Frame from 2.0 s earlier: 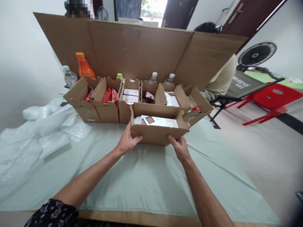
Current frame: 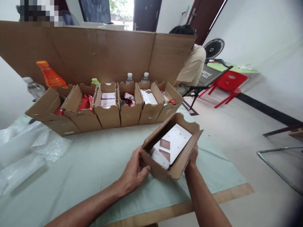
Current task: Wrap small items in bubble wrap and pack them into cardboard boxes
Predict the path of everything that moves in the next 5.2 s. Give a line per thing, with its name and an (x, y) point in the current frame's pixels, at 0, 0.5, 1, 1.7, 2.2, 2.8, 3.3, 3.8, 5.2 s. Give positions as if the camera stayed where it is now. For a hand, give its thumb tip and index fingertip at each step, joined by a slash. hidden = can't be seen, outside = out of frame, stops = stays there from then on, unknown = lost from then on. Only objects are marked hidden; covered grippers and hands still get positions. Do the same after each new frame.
cardboard box with white carton: (171, 147) (200, 120) (197, 110) (190, 98) (173, 110) stops
cardboard box with red snack bag: (169, 101) (169, 101) (169, 101) (169, 101) (169, 101) (178, 122) (164, 149) (147, 136) (128, 126)
left hand: (148, 167)/(146, 150) (181, 154)/(174, 133) (172, 152)/(176, 143) (173, 153)/(179, 150) (173, 152)/(178, 150) (154, 156)/(156, 146) (131, 189)/(132, 172) (133, 170)/(123, 149) (75, 167)/(77, 157)

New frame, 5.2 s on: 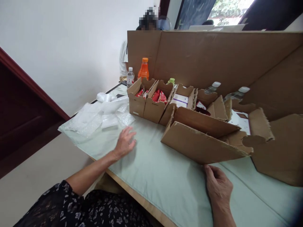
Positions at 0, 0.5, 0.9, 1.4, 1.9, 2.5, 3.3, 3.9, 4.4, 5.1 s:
small bubble wrap sheet: (125, 119) (128, 118) (130, 124) (149, 129) (170, 172) (173, 177) (171, 177) (171, 178) (171, 178) (169, 177)
left hand: (133, 141)/(137, 135) (125, 118)/(126, 110) (138, 138)/(141, 128) (160, 158)/(160, 143) (171, 219)/(175, 216) (152, 172)/(158, 170) (153, 169)/(159, 163) (155, 162)/(158, 148) (161, 159)/(162, 142) (159, 153)/(161, 143)
right hand: (205, 165)/(205, 168) (206, 165)/(205, 167) (206, 165)/(204, 168) (191, 173)/(190, 168) (202, 174)/(191, 162) (192, 172)/(191, 166) (193, 171)/(195, 164) (200, 171)/(207, 164) (197, 171)/(205, 162) (192, 170)/(197, 160)

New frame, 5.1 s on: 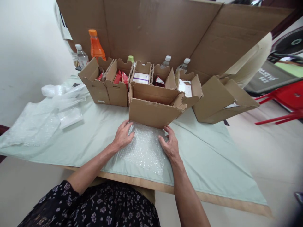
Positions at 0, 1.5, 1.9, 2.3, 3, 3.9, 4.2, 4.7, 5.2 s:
small bubble wrap sheet: (143, 148) (141, 149) (141, 149) (140, 149) (139, 148) (139, 145) (138, 146) (138, 144) (139, 143)
left hand: (132, 132)/(133, 123) (138, 139)/(137, 129) (135, 143)/(133, 132) (136, 141)/(136, 131) (129, 144)/(129, 133) (128, 144)/(127, 134) (126, 144)/(127, 136) (128, 159)/(129, 147) (123, 156)/(130, 147)
right hand: (159, 136)/(162, 127) (146, 142)/(144, 135) (147, 143)/(145, 136) (145, 143)/(145, 134) (150, 140)/(146, 134) (152, 162)/(149, 154) (146, 167)/(146, 157) (150, 160)/(147, 158) (151, 158)/(149, 157)

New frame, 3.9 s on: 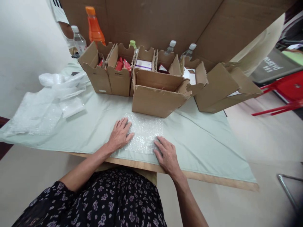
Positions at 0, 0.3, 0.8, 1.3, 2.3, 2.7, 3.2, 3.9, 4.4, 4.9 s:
small bubble wrap sheet: (143, 134) (142, 134) (142, 132) (143, 132) (141, 132) (141, 130) (141, 130) (143, 126) (142, 124) (140, 127)
left hand: (131, 133)/(131, 124) (130, 133)/(130, 125) (133, 146)/(133, 135) (128, 144)/(134, 135) (127, 136)/(131, 134) (129, 140)/(131, 129) (125, 131)/(127, 127) (127, 125)/(127, 129) (125, 120)/(126, 123) (122, 125)/(122, 127)
right hand: (155, 149)/(152, 142) (150, 153)/(150, 144) (153, 147)/(151, 145) (156, 145)/(153, 144) (151, 148)/(149, 143) (154, 143)/(152, 142) (155, 147)/(157, 134) (159, 135)/(160, 134) (154, 138)/(153, 131) (156, 133)/(154, 135)

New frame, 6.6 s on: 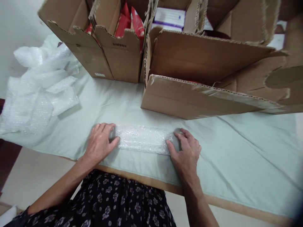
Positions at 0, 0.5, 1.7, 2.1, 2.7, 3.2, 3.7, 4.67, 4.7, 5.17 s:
small bubble wrap sheet: (143, 139) (142, 143) (150, 152) (150, 150) (153, 140) (153, 145) (154, 146) (156, 159) (157, 159) (185, 162)
left hand: (116, 135)/(116, 129) (115, 135)/(117, 134) (145, 130)/(152, 129) (131, 171)/(142, 164) (139, 149)/(144, 141) (141, 151)/(145, 148) (145, 150)/(148, 144) (150, 163)/(159, 149) (150, 163)/(159, 149) (169, 126)/(189, 103)
right hand: (168, 139)/(173, 134) (166, 149)/(168, 150) (141, 182)/(141, 168) (145, 182)/(145, 169) (149, 162)/(147, 152) (156, 161)/(154, 154) (156, 156)/(153, 147) (157, 169)/(160, 148) (158, 168)/(159, 151) (199, 166)/(198, 163)

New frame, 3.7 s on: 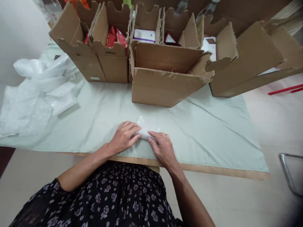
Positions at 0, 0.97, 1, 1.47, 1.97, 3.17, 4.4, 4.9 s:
cardboard box with red snack bag: (169, 74) (169, 74) (169, 74) (169, 74) (171, 75) (169, 79) (156, 102) hidden
small bubble wrap sheet: (147, 130) (149, 137) (150, 137) (169, 129) hidden (144, 71) (124, 99) hidden
left hand: (140, 133)/(142, 129) (145, 142)/(151, 130) (145, 142)/(151, 130) (154, 103)/(161, 83) (143, 88)/(152, 87) (147, 91)/(135, 66) (135, 127)/(112, 102) (173, 159)/(190, 131)
right hand: (149, 137)/(146, 131) (151, 143)/(152, 129) (151, 142)/(151, 131) (178, 129)/(177, 127) unknown

